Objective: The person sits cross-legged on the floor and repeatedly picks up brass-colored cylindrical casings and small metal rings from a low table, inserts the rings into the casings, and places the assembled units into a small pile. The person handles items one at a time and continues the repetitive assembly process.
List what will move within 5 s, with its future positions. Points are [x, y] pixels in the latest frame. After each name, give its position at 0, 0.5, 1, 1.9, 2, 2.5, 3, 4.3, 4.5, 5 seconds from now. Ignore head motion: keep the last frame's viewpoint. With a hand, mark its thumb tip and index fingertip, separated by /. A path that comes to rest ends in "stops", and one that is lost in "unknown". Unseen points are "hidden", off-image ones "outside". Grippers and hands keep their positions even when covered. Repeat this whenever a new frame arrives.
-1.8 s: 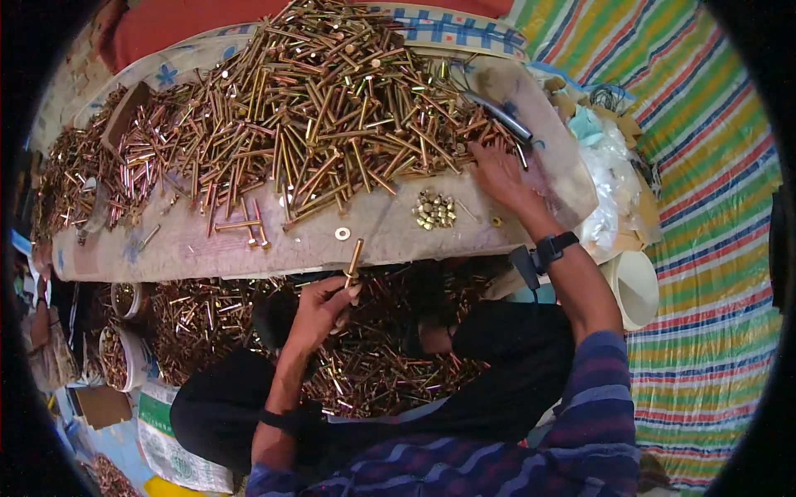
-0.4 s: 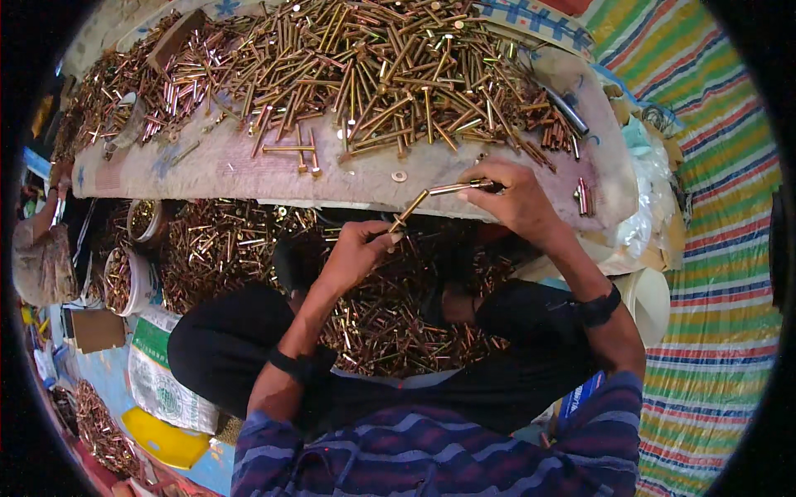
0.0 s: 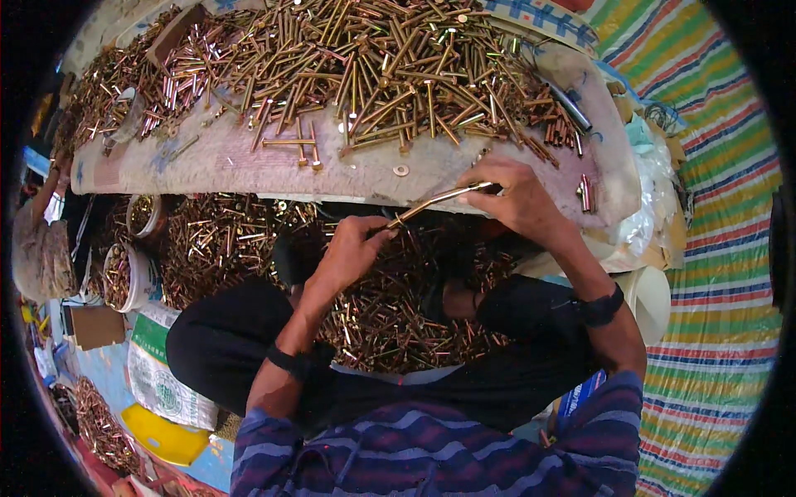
long brass bolt: [405, 216] [418, 243] [420, 221] [416, 225] [418, 224] [419, 220] [432, 226] [428, 223] stops
brass cylindrical sleeve: [450, 195] [429, 241] [424, 217] [420, 221] [421, 220] [422, 215] [436, 223] [431, 221] stops
left hand: [391, 233]/[388, 225] [423, 256]/[419, 233] [409, 242]/[410, 244] [407, 242]/[404, 244] [407, 243]/[405, 245] [409, 240]/[409, 245] [413, 244]/[413, 243] [410, 243]/[407, 238] stops
right hand: [468, 199]/[467, 184] [432, 241]/[452, 238] [508, 183]/[512, 173] [501, 194]/[514, 180] [501, 193]/[514, 179] [508, 186]/[518, 181] [464, 222]/[460, 204] [471, 209]/[464, 201] [468, 213]/[459, 202] [464, 218]/[459, 212]

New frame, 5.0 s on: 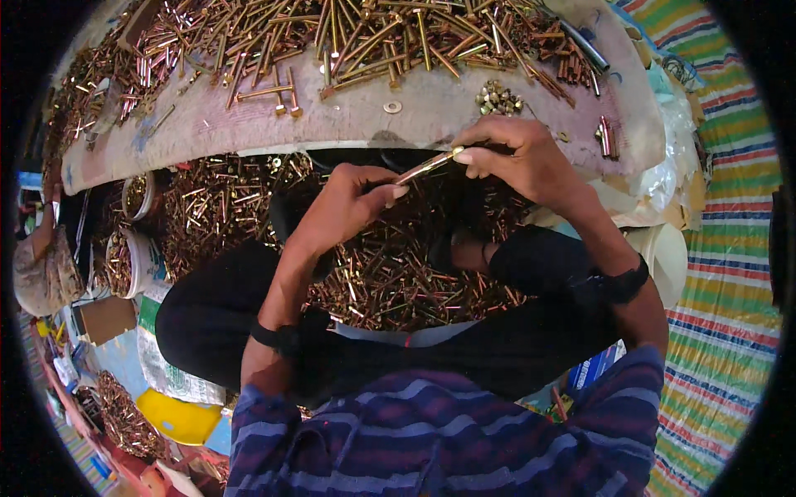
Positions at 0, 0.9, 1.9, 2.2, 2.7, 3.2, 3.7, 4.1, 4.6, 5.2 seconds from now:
long brass bolt: [423, 169] [425, 187] [418, 184] hidden hidden hidden hidden hidden hidden hidden
brass cylindrical sleeve: [425, 168] [430, 185] [421, 182] hidden hidden hidden hidden hidden hidden hidden
small brass nut: [458, 152] [455, 175] [448, 169] hidden hidden hidden hidden hidden hidden hidden
long brass bolt: hidden hidden [375, 70] [375, 70] [392, 80] [398, 151] [378, 156] [395, 150] [413, 148] [444, 140]
flat metal washer: [392, 107] [392, 107] [392, 107] [392, 107] [392, 107] [392, 107] [393, 110] [424, 126] [452, 127] [445, 145]
left hand: [401, 190]/[400, 186] [408, 205]/[407, 205] [403, 202]/[396, 199] [402, 208]/[391, 190] [378, 166]/[367, 151] [376, 176]/[374, 166] [359, 176]/[354, 173] [376, 176]/[377, 179] [393, 176]/[396, 186] [424, 167]/[428, 167]
right hand: [469, 157]/[462, 151] [454, 171]/[477, 184] [433, 105]/[448, 99] [406, 72]/[412, 58] [435, 85]/[444, 83] [429, 127]/[438, 132] [395, 116]/[410, 103] [430, 132]/[434, 132] [458, 138]/[453, 134] [468, 148]/[461, 143]

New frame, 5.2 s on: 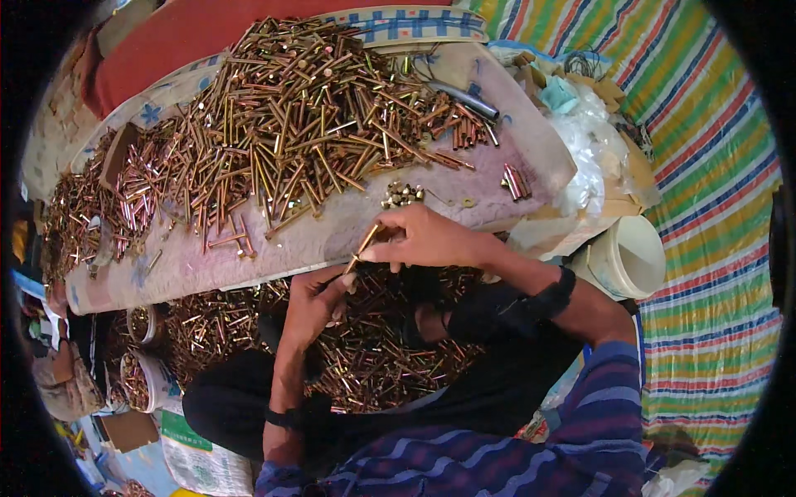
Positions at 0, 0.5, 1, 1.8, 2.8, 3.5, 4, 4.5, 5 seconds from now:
long brass bolt: [362, 250] [365, 242] [368, 240] [380, 261] [377, 258] [375, 257] [378, 259] [373, 264] [374, 270]
flat metal washer: [357, 257] [356, 266] [357, 261] [367, 273] hidden hidden hidden hidden hidden
brass cylindrical sleeve: [443, 160] [443, 160] [440, 162] [387, 245] [381, 253] [377, 253] [380, 256] [375, 262] [375, 267]
small brass nut: hidden hidden hidden hidden hidden [400, 234] [393, 240] [392, 244] [393, 250]
left hand: [351, 276]/[356, 274] [356, 270]/[363, 276] [357, 266]/[363, 269] [366, 279]/[370, 267] [367, 276]/[369, 275] [367, 277]/[371, 277] [363, 282]/[365, 277] [362, 284]/[360, 277] [359, 290]/[360, 281]
right hand: [369, 256]/[369, 251] [463, 171]/[466, 155] [456, 164]/[458, 161] [408, 230]/[411, 222] [422, 220]/[429, 207] [404, 239]/[402, 230] [399, 249]/[396, 233] [398, 252]/[393, 240] [398, 258]/[394, 248]

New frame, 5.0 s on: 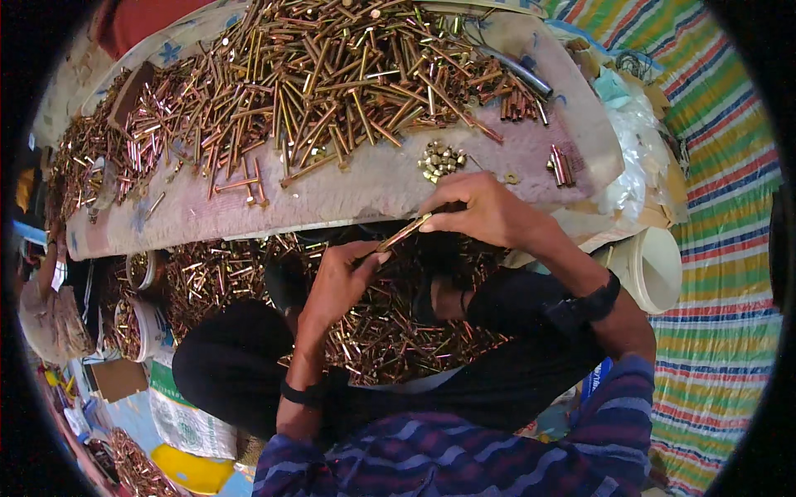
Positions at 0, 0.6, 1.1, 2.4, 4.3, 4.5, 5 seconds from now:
long brass bolt: hidden hidden hidden hidden [337, 219] [343, 222] [375, 229]
flat metal washer: [511, 178] [511, 178] [511, 178] hidden [507, 176] [508, 177] [456, 170]
left hand: [380, 256]/[382, 245] [381, 260]/[383, 253] [388, 256]/[388, 252] [379, 256]/[377, 250] [359, 229]/[365, 247] [368, 237]/[370, 250] [386, 258]/[388, 246]
right hand: [432, 227]/[429, 215] [420, 229]/[441, 223] [416, 226]/[437, 225] [443, 150]/[459, 163] [513, 170]/[518, 160] [515, 175]/[521, 166] [461, 173]/[463, 176]

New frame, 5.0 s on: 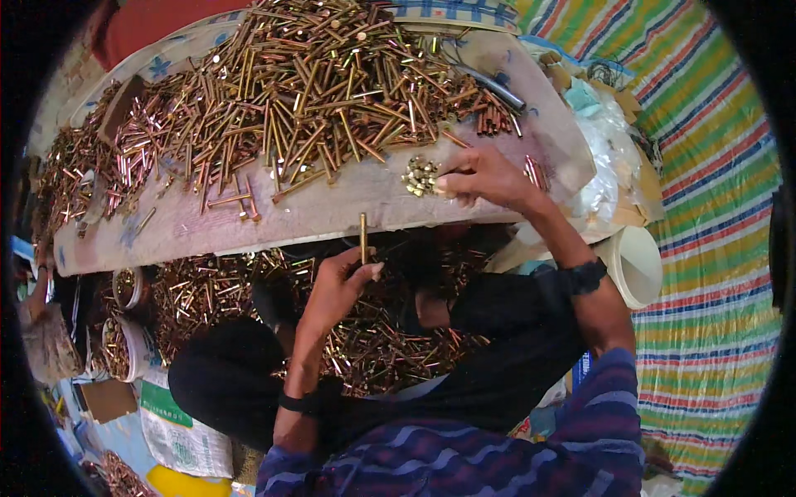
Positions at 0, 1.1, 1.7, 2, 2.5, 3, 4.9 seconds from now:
long brass bolt: [363, 241] [371, 242] [362, 238] [364, 242] [369, 239] [381, 246] [379, 236]
flat metal washer: [438, 183] [368, 244] [362, 251] [361, 251] [360, 256] [365, 260] [368, 255]
brass cylindrical sleeve: [459, 140] [459, 140] [459, 140] [457, 143] [394, 204] [384, 235] [380, 233]
right hand: [442, 185]/[444, 188] [374, 244]/[371, 238] [468, 156]/[473, 145] [469, 152]/[474, 146] [418, 200]/[417, 189] [411, 224]/[411, 214] [403, 222]/[401, 212]

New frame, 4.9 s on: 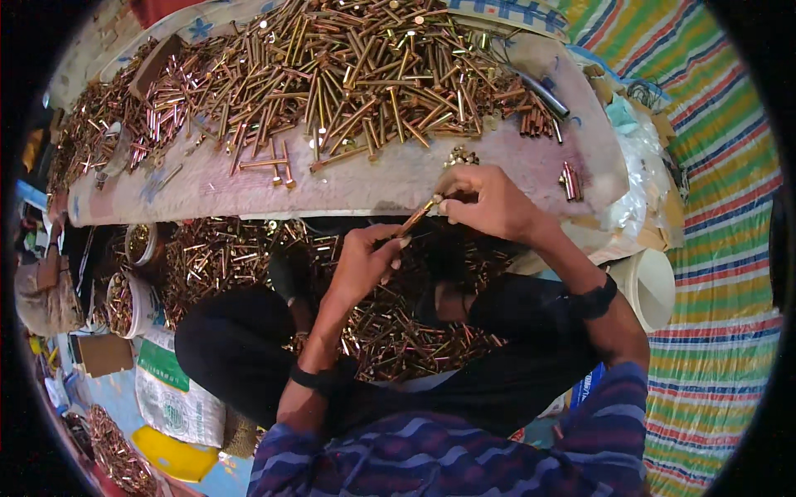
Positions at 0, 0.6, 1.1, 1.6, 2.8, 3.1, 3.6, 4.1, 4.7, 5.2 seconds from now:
long brass bolt: [414, 220] [407, 220] [409, 224] [408, 234] [384, 225] [384, 227] [402, 213] [413, 206] [407, 209] [409, 213]
brass cylindrical sleeve: [417, 216] [409, 218] [411, 222] [411, 233] [398, 227] [398, 230] [418, 215] [428, 206] [418, 202] [418, 204]
left hand: [402, 242]/[407, 234] [396, 239]/[399, 235] [391, 247]/[392, 231] [390, 251]/[392, 236] [355, 198]/[359, 228] [359, 196]/[357, 226] [377, 183]/[373, 212] [392, 178]/[393, 207] [387, 186]/[396, 209] [386, 189]/[390, 219]
right hand: [443, 208]/[442, 198] [442, 212]/[436, 196] [441, 218]/[435, 205] [435, 225]/[448, 218] [419, 214]/[432, 241] [420, 228]/[436, 248] [437, 208]/[443, 227] [446, 204]/[458, 228] [436, 199]/[451, 209] [435, 200]/[457, 229]

